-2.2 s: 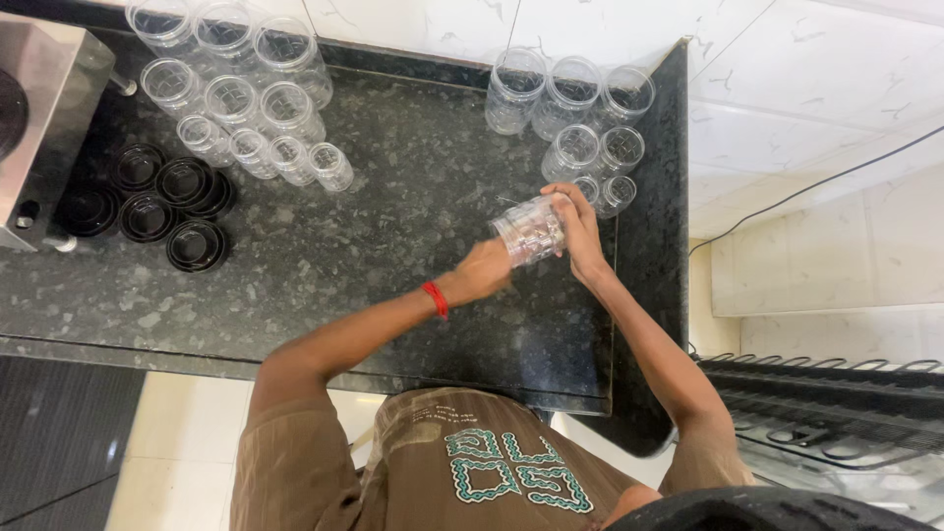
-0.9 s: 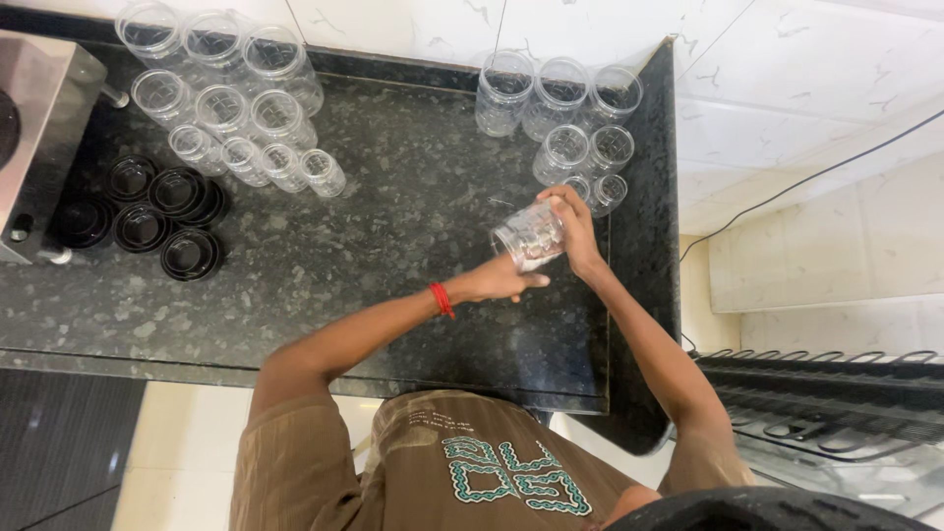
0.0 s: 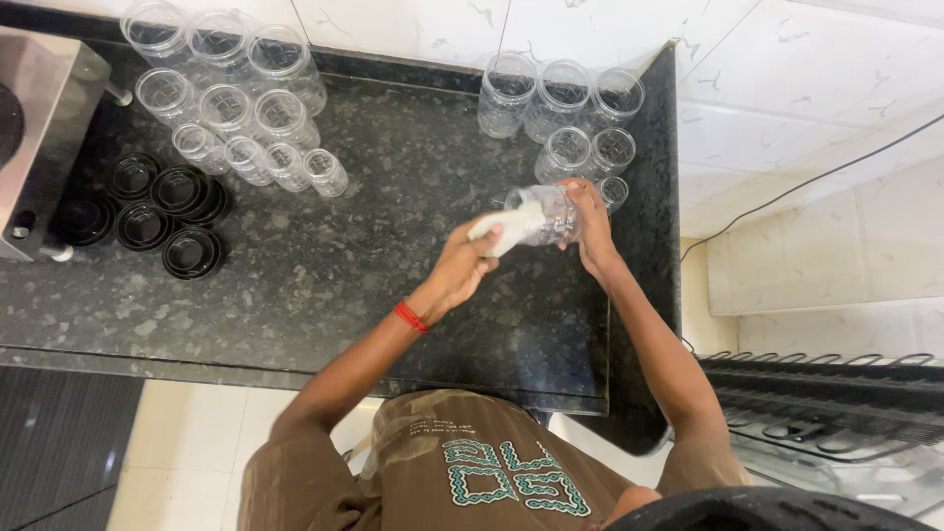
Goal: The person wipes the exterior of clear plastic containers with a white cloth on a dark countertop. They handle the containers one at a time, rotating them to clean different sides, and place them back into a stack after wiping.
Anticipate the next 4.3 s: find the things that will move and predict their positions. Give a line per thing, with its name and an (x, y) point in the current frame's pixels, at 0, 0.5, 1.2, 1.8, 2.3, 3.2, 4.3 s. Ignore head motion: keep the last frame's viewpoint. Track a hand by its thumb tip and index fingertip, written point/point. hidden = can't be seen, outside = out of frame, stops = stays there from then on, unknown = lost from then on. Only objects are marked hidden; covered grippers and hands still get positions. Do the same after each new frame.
white cloth: (509, 227) (526, 212) (526, 222) (537, 216) (537, 217) (533, 227) (542, 232)
left hand: (496, 226)/(512, 217) (535, 248)/(533, 208) (522, 214)/(524, 214) (530, 215)/(525, 208) (528, 208)/(528, 197) (522, 218)/(519, 216) (522, 241)/(554, 227)
right hand: (576, 186)/(562, 184) (579, 189)/(556, 193) (581, 197)/(575, 196) (592, 178)/(568, 186) (611, 182)/(569, 184) (574, 191)/(575, 177) (613, 184)/(575, 174)

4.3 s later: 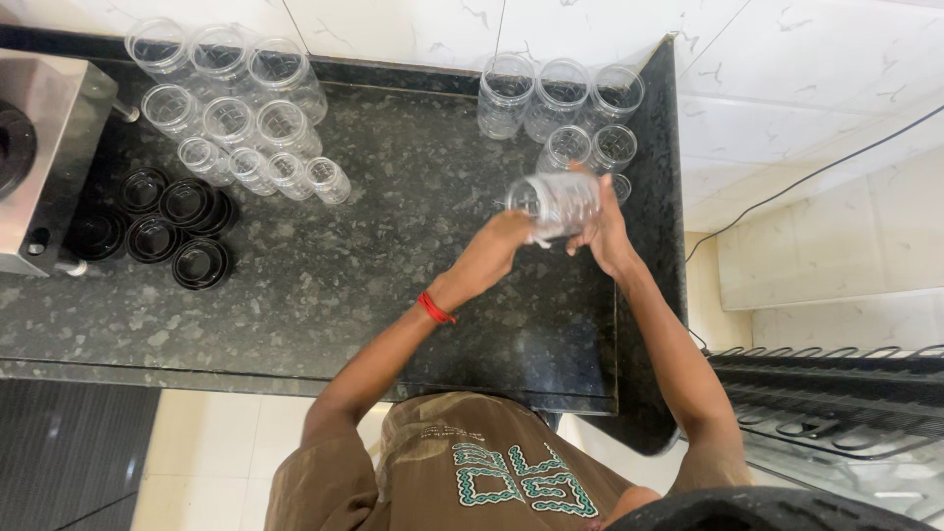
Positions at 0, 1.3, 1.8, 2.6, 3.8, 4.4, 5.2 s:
medium clear plastic jar: (553, 205) (503, 204) (524, 150) (510, 152) stops
small clear plastic jar: (329, 180) (329, 180) (329, 180) (329, 180) (455, 249) (466, 245) (436, 224)
white cloth: (540, 233) (497, 228) (487, 212) (471, 185) hidden (422, 258) (447, 246)
left hand: (520, 242)/(551, 227) (495, 228)/(496, 214) (509, 170)/(520, 155) (464, 178)/(470, 169) (448, 250)/(454, 245) (418, 257)/(416, 247) (443, 257)/(445, 224)
right hand: (609, 183)/(572, 174) (576, 203)/(589, 204) (567, 218)/(583, 215) (568, 217)/(581, 212) (456, 265)/(457, 234) (500, 241)/(488, 246) (466, 232)/(446, 222)

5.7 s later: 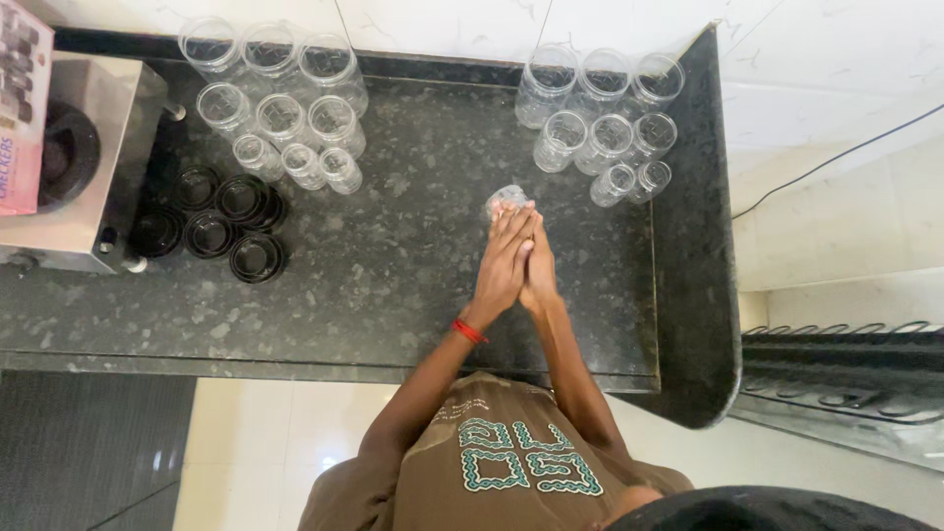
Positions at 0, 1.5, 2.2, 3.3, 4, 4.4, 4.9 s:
small clear plastic jar: (509, 207) (515, 242) (534, 209) (536, 220) (548, 215) (549, 221) (559, 220)
white cloth: hidden (508, 242) (540, 235) (529, 213) (539, 226) (548, 233) (560, 244)
left hand: (521, 232)/(528, 203) (517, 207)/(530, 238) (535, 233)/(527, 194) (510, 183)/(526, 176) (528, 206)/(530, 183) (537, 206)/(536, 174) (549, 221)/(547, 183)
right hand: (537, 219)/(511, 205) (542, 221)/(533, 242) (560, 193)/(545, 184) (564, 199)/(538, 182) (580, 198)/(550, 194) (573, 207)/(539, 195) (583, 200)/(547, 192)

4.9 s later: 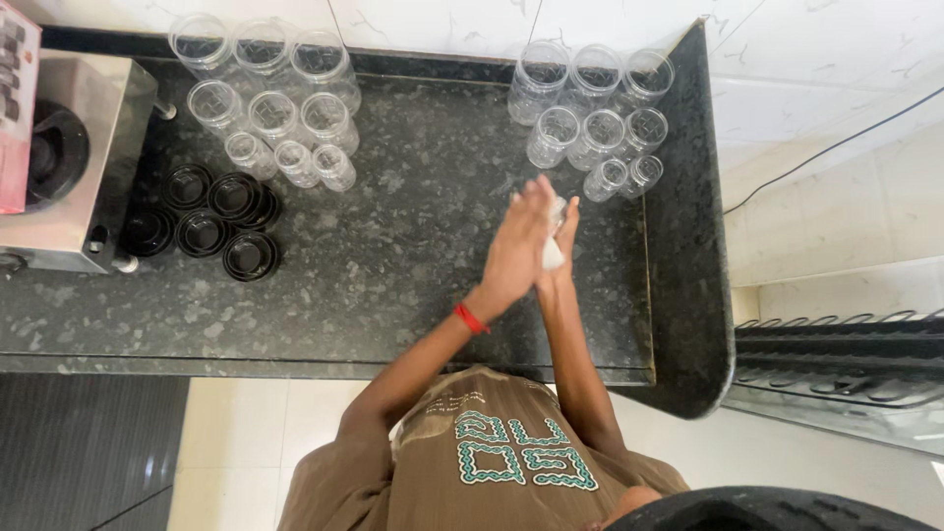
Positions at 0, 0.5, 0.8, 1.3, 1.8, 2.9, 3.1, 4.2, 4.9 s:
small clear plastic jar: (552, 221) (530, 230) (548, 226) (552, 224) (535, 229) (539, 236) (557, 223) (553, 226) (542, 230)
white cloth: (553, 245) (531, 218) (555, 236) (553, 242) (533, 223) (541, 233) (556, 264) (547, 236) (539, 246)
left hand: (542, 222)/(540, 184) (518, 186)/(523, 176) (547, 251)/(546, 218) (547, 254)/(553, 221) (518, 200)/(522, 185) (532, 211)/(533, 178) (547, 239)/(550, 201) (541, 222)/(537, 190) (526, 222)/(526, 192)

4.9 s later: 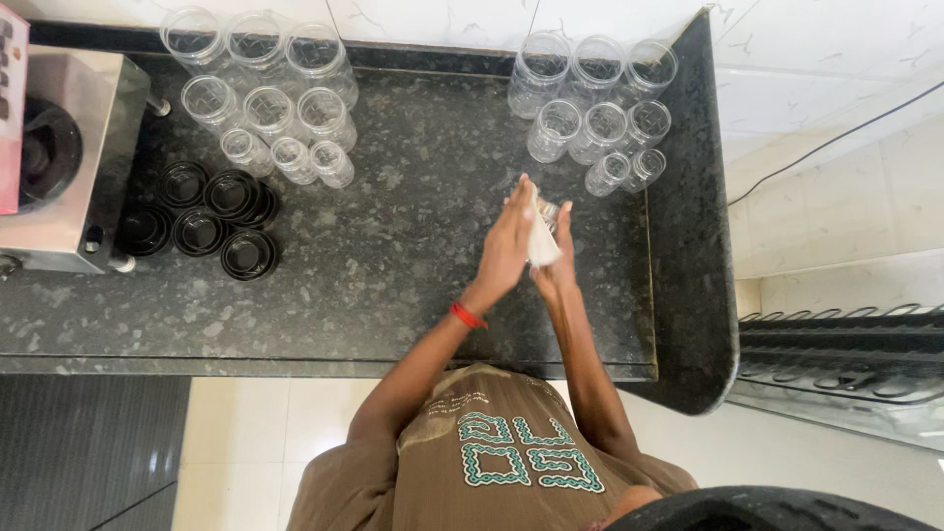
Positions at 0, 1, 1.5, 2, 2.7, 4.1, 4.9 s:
small clear plastic jar: (544, 223) (543, 220) (551, 228) (553, 221) (524, 220) (528, 235) (533, 235)
white cloth: (541, 239) (543, 218) (553, 213) (548, 237) (535, 234) (521, 222) (526, 237)
left hand: (529, 215)/(529, 184) (529, 223)/(533, 187) (535, 214)/(543, 189) (526, 254)/(543, 221) (521, 249)/(528, 215) (503, 220)/(508, 204) (519, 229)/(524, 218)
right hand: (571, 208)/(530, 197) (561, 210)/(546, 195) (581, 212)/(554, 196) (585, 206)/(558, 198) (543, 209)/(520, 198) (557, 217)/(526, 207) (549, 222)/(536, 207)

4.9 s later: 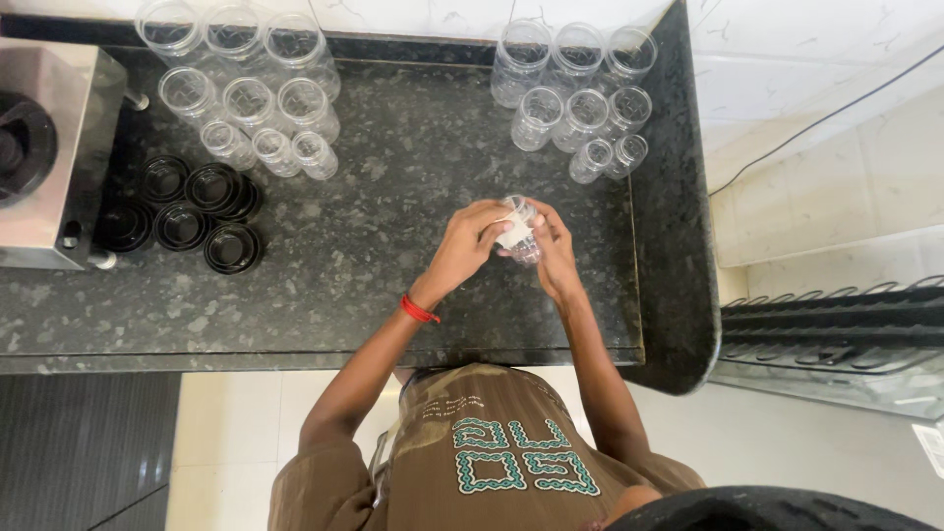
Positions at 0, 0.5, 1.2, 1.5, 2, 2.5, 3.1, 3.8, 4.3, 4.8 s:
small clear plastic jar: (519, 229) (535, 215) (533, 219) (549, 210) (557, 211) (552, 216) (544, 224) (527, 226) (527, 226) (516, 226)
white cloth: (512, 232) (526, 222) (530, 233) (520, 204) (502, 197) (527, 229) (533, 234) (522, 233) (521, 234) (514, 238)
left hand: (505, 223)/(509, 212) (514, 213)/(517, 208) (515, 221)/(518, 219) (500, 196)/(515, 198) (500, 203)/(502, 190) (515, 251)/(533, 227) (494, 267)/(537, 245) (499, 260)/(536, 239) (524, 265)/(538, 242) (530, 260)/(534, 246)
right hand: (536, 215)/(523, 201) (556, 214)/(541, 197) (554, 206)/(547, 200) (580, 198)/(568, 182) (594, 190)/(560, 191) (586, 189)/(558, 194) (560, 194)/(545, 202) (542, 190)/(529, 203) (543, 190)/(526, 204) (538, 196)/(519, 196)

